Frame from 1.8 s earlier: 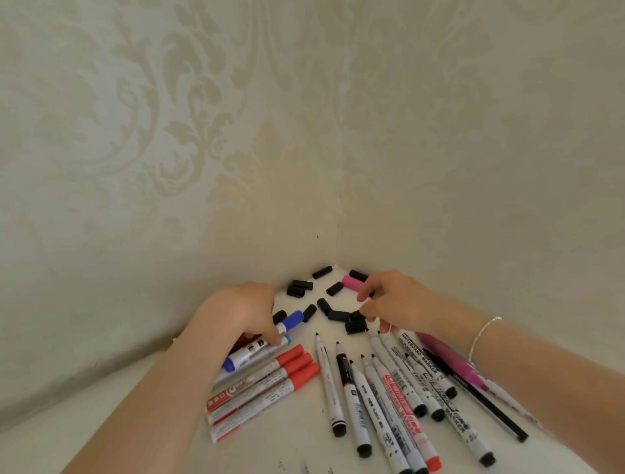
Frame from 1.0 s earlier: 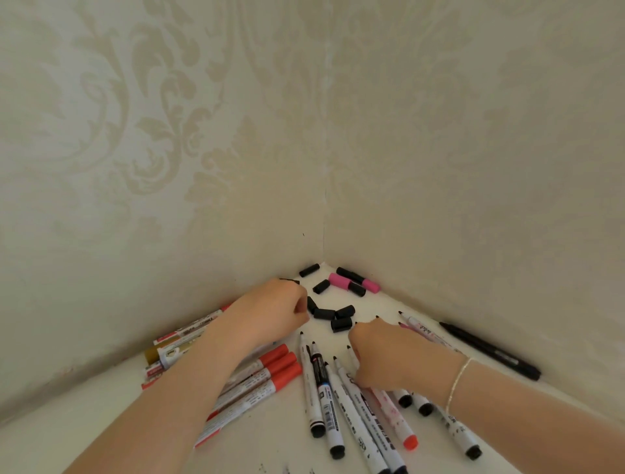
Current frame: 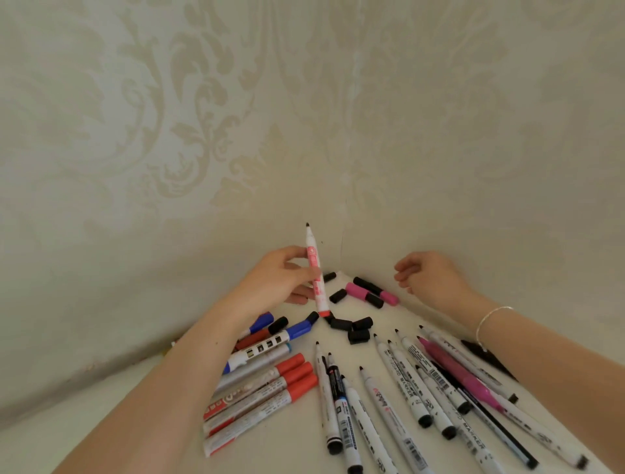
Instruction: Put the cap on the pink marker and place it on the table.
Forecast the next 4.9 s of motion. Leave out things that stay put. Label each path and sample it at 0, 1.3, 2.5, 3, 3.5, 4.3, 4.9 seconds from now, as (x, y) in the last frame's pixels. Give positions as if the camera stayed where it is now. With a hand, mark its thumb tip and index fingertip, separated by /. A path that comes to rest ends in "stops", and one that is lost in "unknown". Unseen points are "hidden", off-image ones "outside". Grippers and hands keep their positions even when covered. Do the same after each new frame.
white marker with red label: (316, 272) (270, 250) (290, 260) (294, 256) (293, 258) (273, 248) (283, 298)
black marker cap: (361, 282) hidden (329, 246) (342, 247) (325, 242) (305, 237) (328, 262)
left hand: (322, 271)/(321, 254) (283, 249)/(284, 231) (297, 258)/(310, 272) (298, 256)/(309, 270) (299, 258)/(311, 273) (302, 236)/(313, 241) (321, 271)/(330, 283)
right hand: (415, 278)/(396, 272) (366, 299)/(365, 290) (333, 243)/(322, 244) (342, 244)/(325, 239) (326, 232)/(328, 232) (306, 229)/(304, 228) (333, 256)/(322, 253)

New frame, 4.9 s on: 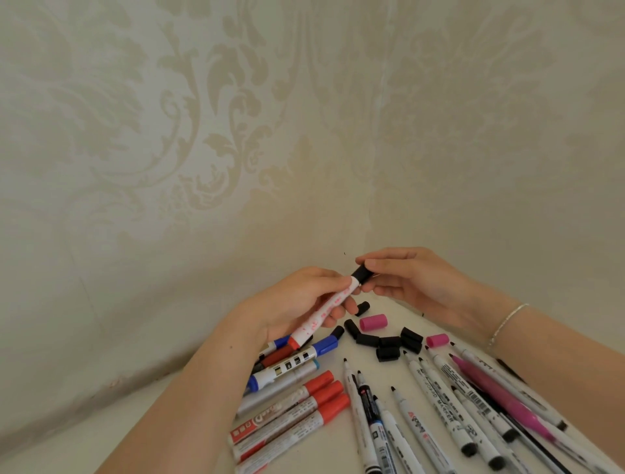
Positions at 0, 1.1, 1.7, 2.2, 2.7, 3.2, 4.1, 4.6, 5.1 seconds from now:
white marker with red label: (324, 312) hidden (258, 333) stops
black marker cap: (362, 274) (312, 327) hidden hidden hidden (314, 324) stops
pink double-ended marker: (502, 396) (502, 396) (502, 396) (503, 396) (438, 316) (337, 289) (324, 263) (331, 260) (316, 253)
large pink cap: (373, 323) (373, 323) (373, 323) (373, 323) (373, 323) (373, 323) (384, 255) (381, 252) (372, 273)
grey-white marker with black end: (422, 432) (439, 463) (429, 379) (417, 414) stops
left hand: (353, 283)/(363, 296) (289, 327)/(292, 318) (393, 364)/(393, 363) (388, 363)/(392, 364) (399, 323)/(395, 322) (352, 291)/(342, 272) (336, 262)/(331, 246) (345, 256)/(338, 246) (324, 242)/(321, 237)
right hand: (365, 267)/(353, 264) (402, 421)/(404, 398) (409, 349)/(430, 329) (479, 366)/(482, 356) (436, 314)/(458, 299) (379, 315)/(370, 299) (381, 256)/(373, 248) (381, 254)/(375, 247) (371, 278)/(368, 268)

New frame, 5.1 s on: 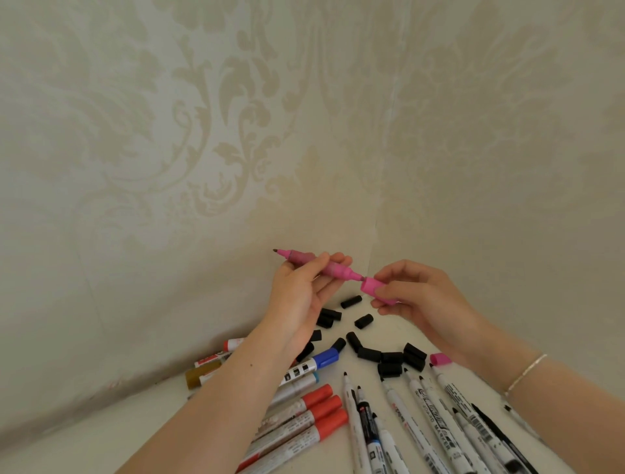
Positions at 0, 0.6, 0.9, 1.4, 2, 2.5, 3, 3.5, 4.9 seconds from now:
pink double-ended marker: (319, 265) (331, 274) (340, 275) (372, 274) (370, 277) (366, 278) (358, 275) (346, 268) (269, 417)
small pink cap: (440, 360) (440, 360) (440, 360) (419, 294) (397, 261) (393, 256) (373, 260) (361, 256) hidden
white marker with red cap: (288, 411) (288, 411) (288, 411) (288, 411) (288, 411) (288, 411) (288, 411) (288, 411) (273, 443)
white marker with red cap: (290, 430) (290, 430) (290, 430) (290, 430) (290, 430) (290, 430) (290, 430) (290, 430) (274, 461)
white marker with red cap: (295, 444) (295, 444) (295, 444) (295, 444) (295, 444) (295, 444) (295, 444) (295, 444) outside
left hand: (328, 254)/(325, 249) (346, 266)/(356, 268) (351, 262)/(355, 267) (374, 275)/(384, 294) (373, 273)/(379, 299) (373, 274)/(377, 300) (369, 270)/(377, 260) (362, 261)/(355, 247) (301, 421)/(285, 379)
right hand: (374, 293)/(371, 283) (360, 274)/(357, 266) (412, 292)/(407, 293) (414, 301)/(410, 289) (400, 258)/(391, 254) (394, 251)/(400, 242) (374, 248)/(373, 252) (363, 241)/(364, 247) (296, 433)/(297, 383)

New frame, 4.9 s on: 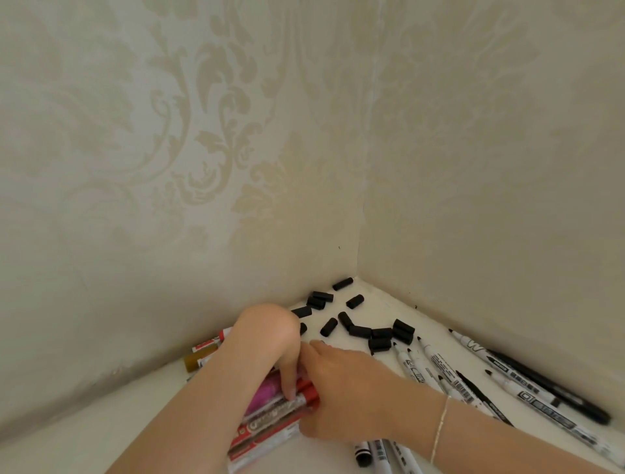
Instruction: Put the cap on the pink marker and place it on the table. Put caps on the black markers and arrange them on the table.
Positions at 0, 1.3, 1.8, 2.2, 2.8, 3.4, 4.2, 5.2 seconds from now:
black marker cap: (302, 313) (302, 313) (302, 313) (299, 324) (276, 333) stops
pink double-ended marker: (266, 393) (284, 404) stops
large pink cap: hidden (269, 429) (250, 445) (250, 445) (250, 445) (250, 445) hidden hidden
white marker with black lettering: (503, 366) (503, 366) (503, 366) (503, 366) (503, 366) (511, 370) (503, 311) (495, 315)
white marker with red cap: (269, 414) (314, 431) (325, 420) stops
white marker with red cap: (270, 430) (333, 436) (341, 420) stops
white marker with red cap: (269, 445) (350, 426) (359, 410) stops
white marker with light blue end: hidden (292, 428) (297, 414) stops
gold-labelled marker with blue cap: hidden (276, 389) (270, 391) (283, 374) stops
dark marker with red cap: hidden hidden hidden (249, 370) (239, 391) stops
left hand: (296, 394)/(280, 358) (305, 388)/(275, 376) (290, 373)/(278, 363) (287, 327)/(291, 318) (279, 318)/(271, 324) (376, 299)/(390, 277) (380, 322)/(390, 313) (397, 298)/(413, 289)
right hand: (291, 404)/(290, 360) (306, 357)/(301, 343) (304, 357)/(306, 344) (308, 358)/(309, 348) (305, 360)/(301, 345) (486, 335)/(469, 325) (474, 300)/(469, 287) (454, 299)/(438, 297)

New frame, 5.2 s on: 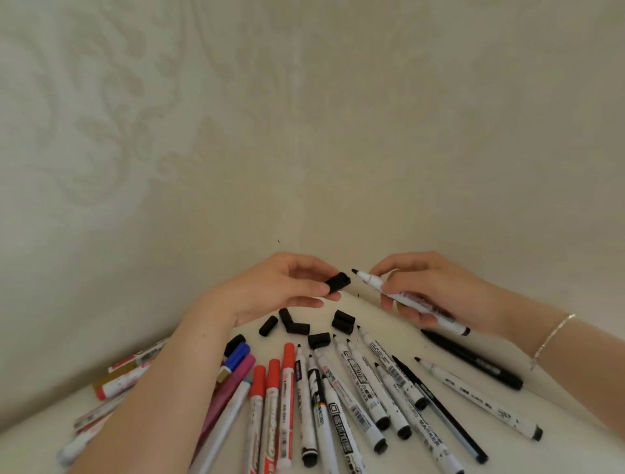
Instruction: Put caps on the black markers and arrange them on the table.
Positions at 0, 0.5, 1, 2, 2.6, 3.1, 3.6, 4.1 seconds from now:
white marker with black lettering: (410, 301) (404, 297) (394, 292) (366, 265) (436, 348) (445, 363) stops
wide black marker cap: (338, 282) (336, 272) (332, 253) (336, 245) (320, 248) (327, 312) (323, 312) (337, 287)
white marker with small print: (478, 398) (478, 398) (478, 398) (478, 398) (478, 398) (478, 398) (477, 397) (396, 343)
left hand: (327, 290)/(343, 280) (327, 275)/(344, 263) (332, 245)/(338, 251) (351, 248)/(357, 250) (326, 243)/(329, 240) (330, 310)/(328, 302) (328, 304)/(323, 302) (335, 281)/(340, 283)
right hand: (380, 287)/(366, 286) (376, 288)/(364, 283) (366, 278)/(353, 272) (352, 257)/(356, 266) (405, 328)/(409, 327) (407, 334)/(410, 332) (454, 368)/(448, 359) (374, 329)/(367, 322)

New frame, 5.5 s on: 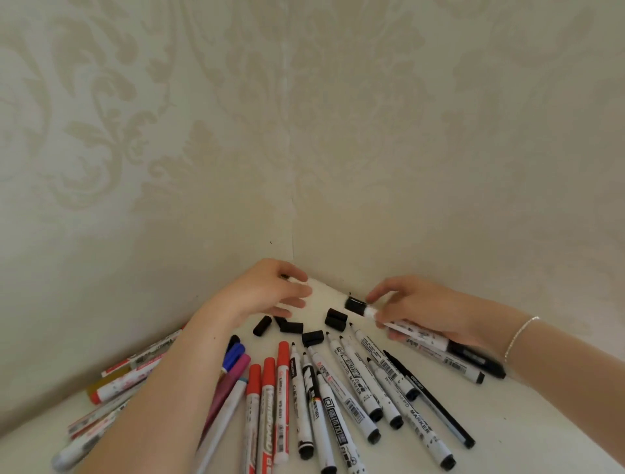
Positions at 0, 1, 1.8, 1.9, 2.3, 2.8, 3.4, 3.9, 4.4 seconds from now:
wide black marker cap: (355, 306) (383, 335) (383, 335) (383, 335) (383, 335) (383, 335) (383, 335) (383, 335) hidden
white marker with small print: (415, 332) (439, 373) (439, 373) (439, 373) (439, 373) (439, 373) (439, 373) (439, 373) hidden
thin black pen: (429, 399) (425, 392) (331, 292) (321, 292) (285, 292) (303, 284) (273, 276) (307, 263) (294, 269)
rounded black marker cap: hidden hidden (230, 346) (230, 346) (230, 346) (230, 346) (238, 329) (253, 326) (249, 325)
slim black cap: hidden hidden (261, 295) (261, 295) (261, 295) (261, 295) (263, 293) (291, 310) (291, 310)
left hand: (312, 291)/(312, 283) (307, 314)/(317, 308) (243, 308)/(258, 296) (237, 310)/(251, 297) (234, 311)/(247, 301) (222, 327)/(235, 316) (234, 334)/(234, 320) (254, 323)/(251, 320) (245, 308)/(247, 303)
right hand: (377, 322)/(364, 308) (409, 365)/(402, 358) (317, 291)/(312, 291) (303, 299)/(304, 301) (278, 314)/(283, 304) (289, 306)/(292, 299) (266, 296)/(264, 291) (294, 277)/(287, 278) (286, 288)/(276, 278)

